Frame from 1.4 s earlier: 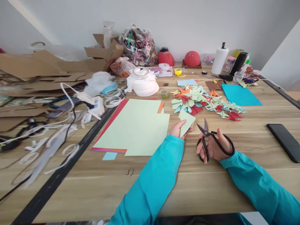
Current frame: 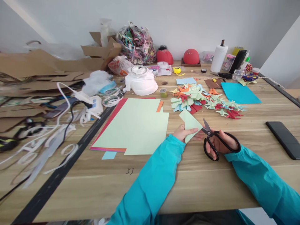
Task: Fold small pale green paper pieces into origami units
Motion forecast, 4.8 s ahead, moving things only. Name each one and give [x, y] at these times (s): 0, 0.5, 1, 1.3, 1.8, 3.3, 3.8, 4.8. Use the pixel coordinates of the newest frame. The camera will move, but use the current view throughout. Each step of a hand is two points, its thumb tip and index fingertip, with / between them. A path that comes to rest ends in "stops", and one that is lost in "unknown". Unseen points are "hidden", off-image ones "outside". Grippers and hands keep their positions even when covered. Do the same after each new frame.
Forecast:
small pale green folding paper: [190, 124] [192, 125] [193, 127] [194, 127] [193, 126] [196, 129] [195, 129] [198, 131]
right hand: [217, 130]/[200, 130] [220, 129]/[201, 132] [218, 135]/[201, 135] [222, 127]/[199, 134] [224, 125]/[199, 130] [220, 126]/[199, 129] [225, 123]/[200, 127] [223, 123]/[200, 129]

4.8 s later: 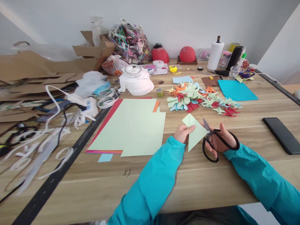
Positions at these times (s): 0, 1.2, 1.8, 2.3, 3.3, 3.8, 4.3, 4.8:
black-handled scissors: [213, 136] [213, 132] [217, 130] [214, 132] [210, 136] stops
small pale green folding paper: [195, 129] [196, 126] [203, 127] [189, 117] [189, 120] [186, 119] stops
left hand: [197, 126]/[198, 129] [194, 129]/[196, 120] [203, 128]/[201, 127] [193, 122]/[191, 123] [194, 123]/[184, 125] [197, 123]/[198, 125] [197, 123]/[200, 125] [192, 121]/[201, 128]
right hand: [220, 121]/[197, 128] [211, 135]/[203, 126] [207, 136]/[207, 124] [213, 131]/[202, 126] [211, 129]/[198, 127] [212, 131]/[196, 129] stops

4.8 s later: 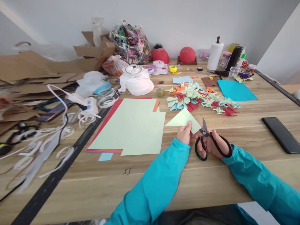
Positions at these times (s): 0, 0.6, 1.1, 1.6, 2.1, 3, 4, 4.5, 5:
black-handled scissors: [208, 137] [207, 138] [208, 138] [209, 137] [210, 138] [209, 138] [212, 134] [216, 129] [220, 128]
small pale green folding paper: [184, 119] [186, 120] [185, 120] [185, 120] [186, 121] [187, 122] [190, 123] [197, 126] [203, 130]
left hand: [192, 120]/[200, 127] [191, 122]/[198, 132] [189, 121]/[193, 137] [190, 121]/[193, 138] [192, 122]/[196, 130] [190, 121]/[193, 129] [196, 124]/[196, 127] [206, 137]/[204, 129] [204, 150]/[203, 139]
right hand: [213, 130]/[195, 130] [213, 130]/[192, 131] [213, 129]/[192, 130] [216, 127]/[194, 125] [215, 127]/[193, 130] [216, 126]/[193, 130] [206, 139]/[202, 122] [207, 131]/[206, 122] [208, 131]/[209, 122]

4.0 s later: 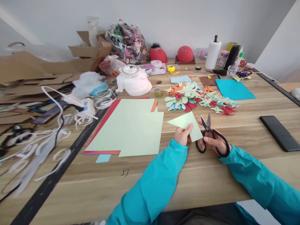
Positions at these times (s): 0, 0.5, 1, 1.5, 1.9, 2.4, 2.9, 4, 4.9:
black-handled scissors: [210, 134] [214, 129] [218, 128] [222, 126] [220, 128] [208, 135] stops
small pale green folding paper: [187, 122] [195, 126] [201, 130] [204, 129] [202, 131] [185, 122] stops
pale green paper offcut strip: hidden hidden [197, 150] [157, 142] stops
left hand: [194, 124]/[194, 127] [204, 137]/[202, 128] [202, 150]/[202, 139] [154, 140]/[150, 132] [210, 138]/[205, 136] [192, 126]/[188, 123] [193, 127]/[191, 124] stops
right hand: [204, 138]/[200, 121] [205, 131]/[204, 121] [206, 130]/[207, 121] [208, 129]/[209, 119] [207, 132]/[206, 122] [201, 140]/[201, 128] [201, 140]/[201, 129] [201, 139]/[202, 131] [201, 138]/[203, 131]

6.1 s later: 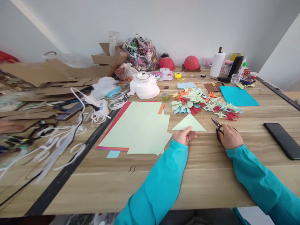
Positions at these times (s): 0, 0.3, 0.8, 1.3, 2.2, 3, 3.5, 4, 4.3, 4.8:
black-handled scissors: [219, 128] [226, 127] [230, 130] stops
small pale green folding paper: [189, 124] [191, 124] [199, 131] [202, 130] [201, 139] [203, 138] [203, 141] [201, 136] [204, 133] [202, 130]
left hand: [194, 126]/[191, 127] [193, 128]/[192, 131] [202, 135]/[201, 135] [193, 123]/[197, 129] [195, 133]/[197, 131] [202, 135]/[200, 131] [204, 137]/[202, 136] unknown
right hand: [220, 131]/[221, 126] [226, 131]/[228, 127] [211, 134]/[208, 126] [209, 137]/[207, 138] [203, 152]/[200, 133] [207, 136]/[205, 137] [205, 147]/[203, 140] [207, 145]/[204, 136] [209, 136]/[206, 130] [209, 138]/[205, 137]

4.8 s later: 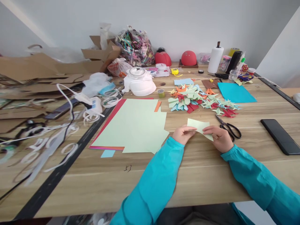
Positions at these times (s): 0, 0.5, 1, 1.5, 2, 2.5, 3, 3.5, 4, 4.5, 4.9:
small pale green folding paper: [199, 128] [195, 133] [195, 133] [196, 134] stops
left hand: [196, 133]/[197, 130] [189, 141]/[191, 140] [186, 134]/[184, 141] [187, 136]/[185, 141] [187, 136]/[184, 140] [207, 156]/[203, 139] unknown
right hand: [206, 135]/[203, 135] [204, 139]/[203, 139] [202, 133]/[207, 137] [204, 133]/[208, 135] [206, 134]/[208, 131] stops

